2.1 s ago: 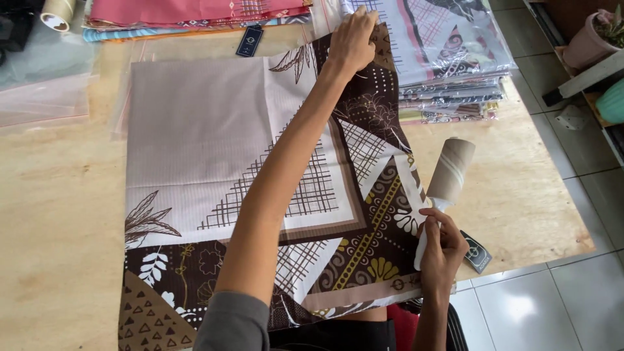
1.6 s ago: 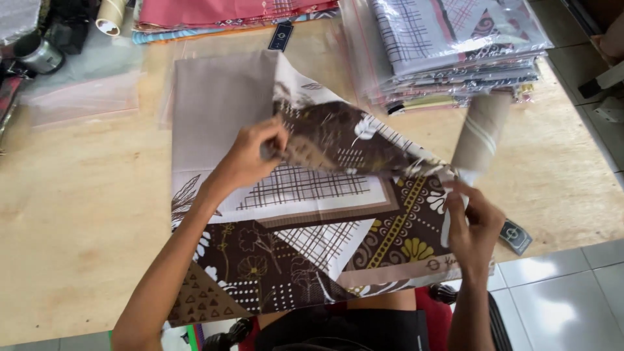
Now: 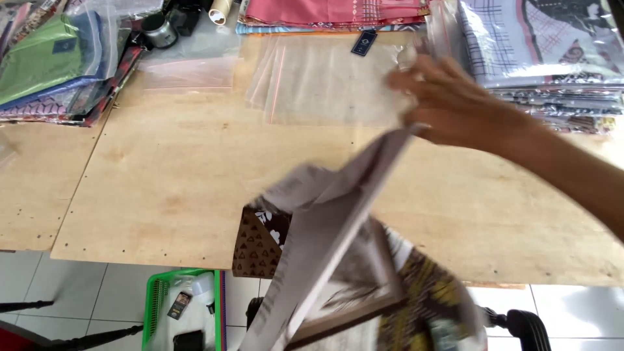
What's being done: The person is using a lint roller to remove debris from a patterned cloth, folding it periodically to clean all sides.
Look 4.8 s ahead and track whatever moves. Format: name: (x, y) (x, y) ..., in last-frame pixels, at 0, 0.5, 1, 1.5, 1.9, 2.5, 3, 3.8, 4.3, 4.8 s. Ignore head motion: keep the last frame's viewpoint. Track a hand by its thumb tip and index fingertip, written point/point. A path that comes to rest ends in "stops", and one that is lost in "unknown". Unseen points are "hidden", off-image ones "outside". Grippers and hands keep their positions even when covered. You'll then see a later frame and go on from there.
brown and mauve patterned cloth: (341, 263) (376, 271) (422, 282) (403, 178) (403, 178) (410, 175) (406, 173) (408, 150) stops
lint roller with white handle: (408, 63) (422, 76) (422, 76) (422, 76) (422, 76) (422, 76) (422, 76) (422, 76) (422, 76) (416, 69)

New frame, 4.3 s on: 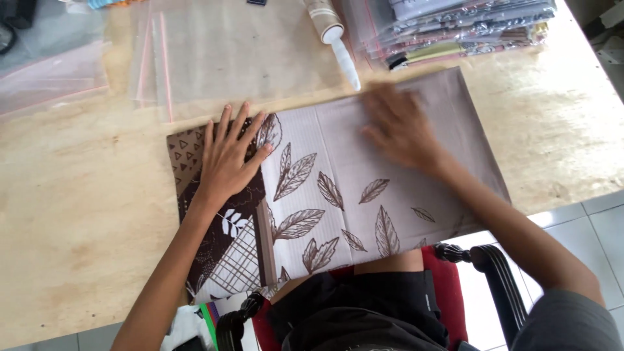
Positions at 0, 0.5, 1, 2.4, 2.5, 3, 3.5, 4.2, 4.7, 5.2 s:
lint roller with white handle: (331, 31) (332, 33) (350, 65) (458, 103) (401, 129) (464, 120) (468, 133) (506, 157) (434, 199) (362, 238)
left hand: (272, 146)/(264, 113) (224, 128)/(219, 130) (251, 147)/(244, 124) (291, 189)/(275, 137) (291, 189)/(274, 137) (291, 188)/(274, 136) (292, 188)/(273, 135) (287, 188)/(271, 133) (302, 224)/(302, 159) (301, 223)/(301, 156)
right hand: (367, 129)/(363, 104) (323, 63)/(342, 39) (353, 90)/(364, 87) (447, 136)/(462, 126) (396, 168)/(408, 154) (456, 149)/(470, 142) (459, 159)/(474, 153) (500, 187)/(511, 184) (435, 236)/(444, 226) (374, 279)/(366, 268)

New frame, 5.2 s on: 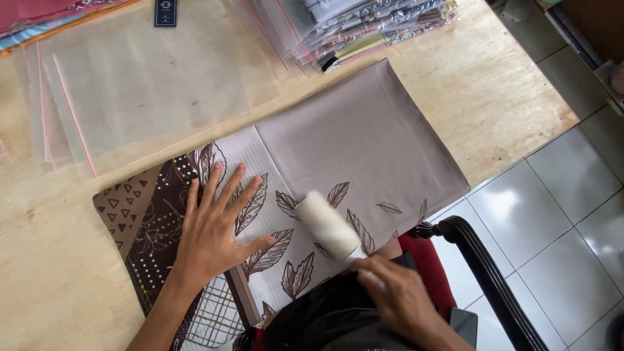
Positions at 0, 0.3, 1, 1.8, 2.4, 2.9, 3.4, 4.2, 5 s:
lint roller with white handle: (339, 241) (466, 182) (241, 207) (178, 150) (251, 275) (447, 169) (229, 180) (354, 132) (358, 140)
left hand: (275, 244)/(258, 176) (274, 244)/(258, 176) (310, 299)/(295, 250) (297, 285)/(278, 240) (200, 260)/(178, 231) (206, 258)/(175, 232) (120, 172)/(120, 147) (214, 192)/(183, 162) (217, 210)/(176, 169)
right hand: (362, 277)/(351, 268) (457, 226)/(449, 222) (268, 176)/(254, 186) (216, 151)/(204, 141) (276, 308)/(264, 324) (453, 207)/(436, 204) (256, 220)/(240, 226) (371, 174)/(356, 170) (381, 166)/(373, 164)

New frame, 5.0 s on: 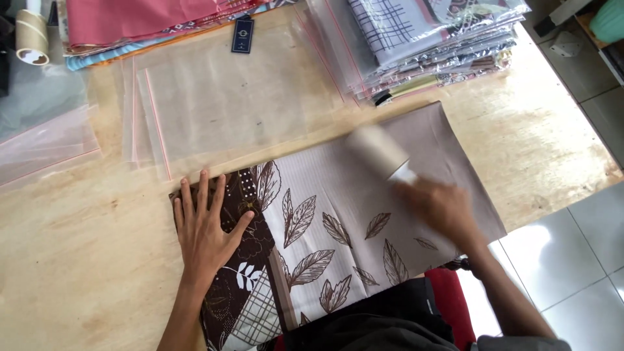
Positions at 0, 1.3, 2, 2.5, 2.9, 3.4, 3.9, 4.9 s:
lint roller with white handle: (390, 164) (446, 117) (429, 158) (474, 191) (452, 213) (315, 186) (281, 306) (269, 325)
left hand: (253, 215)/(221, 173) (236, 211)/(206, 170) (245, 230)/(215, 190) (261, 270)/(235, 231) (259, 267)/(231, 228) (215, 158)/(232, 153) (212, 141)/(234, 136) (203, 145)/(221, 138)
right hand: (410, 191)/(401, 189) (446, 146)/(438, 144) (431, 189)/(417, 187) (469, 226)/(456, 220) (462, 269)/(444, 242) (346, 205)/(340, 183) (306, 301)/(300, 286) (310, 334)/(299, 314)

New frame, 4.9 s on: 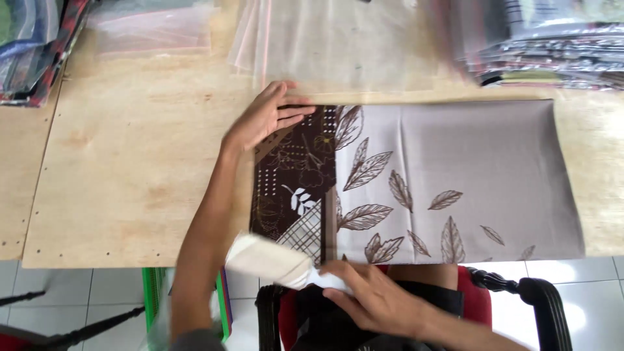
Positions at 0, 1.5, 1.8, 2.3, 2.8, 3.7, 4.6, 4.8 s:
lint roller with white handle: (291, 270) (510, 249) (487, 230) (387, 167) (395, 176) (514, 154) (400, 175) (443, 162)
left hand: (284, 87)/(300, 88) (293, 233)/(278, 191) (297, 229)/(281, 187) (317, 164)/(314, 121) (326, 165)/(320, 126) (328, 166)/(322, 123) (326, 162)/(315, 121) (325, 163)/(312, 120)
right hand: (326, 293)/(321, 273) (512, 290)/(480, 284) (482, 275)/(462, 255) (397, 201)/(385, 188) (406, 213)/(394, 209) (508, 195)/(497, 180) (408, 217)/(392, 209) (446, 198)/(437, 196)

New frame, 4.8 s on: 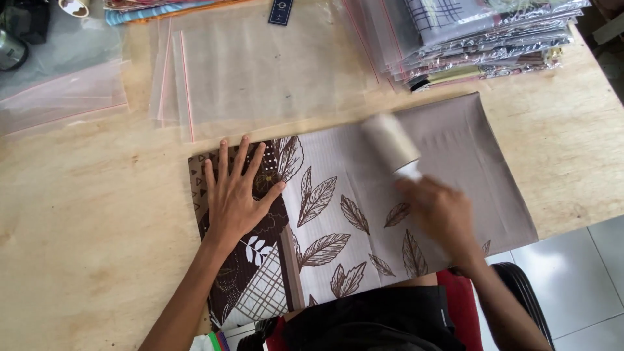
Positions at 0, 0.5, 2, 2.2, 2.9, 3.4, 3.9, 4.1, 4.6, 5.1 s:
lint roller with white handle: (401, 158) (368, 170) (487, 159) (490, 175) (504, 204) (322, 252) (327, 238) (333, 284) (327, 307) (329, 287)
left hand: (286, 186)/(264, 144) (288, 190)/(274, 151) (282, 199)/(261, 147) (285, 213)/(262, 163) (287, 242)/(265, 195) (304, 140)/(318, 136) (294, 122)/(318, 121) (296, 127)/(319, 121) (293, 122)/(314, 118) (267, 142)/(289, 135)
right hand: (411, 193)/(403, 192) (384, 204)/(373, 201) (483, 197)/(471, 186) (480, 217)/(460, 217) (496, 246)/(488, 230) (353, 252)/(339, 239) (352, 249)/(343, 232) (364, 286)/(346, 266) (358, 305)/(340, 286) (367, 287)/(347, 270)

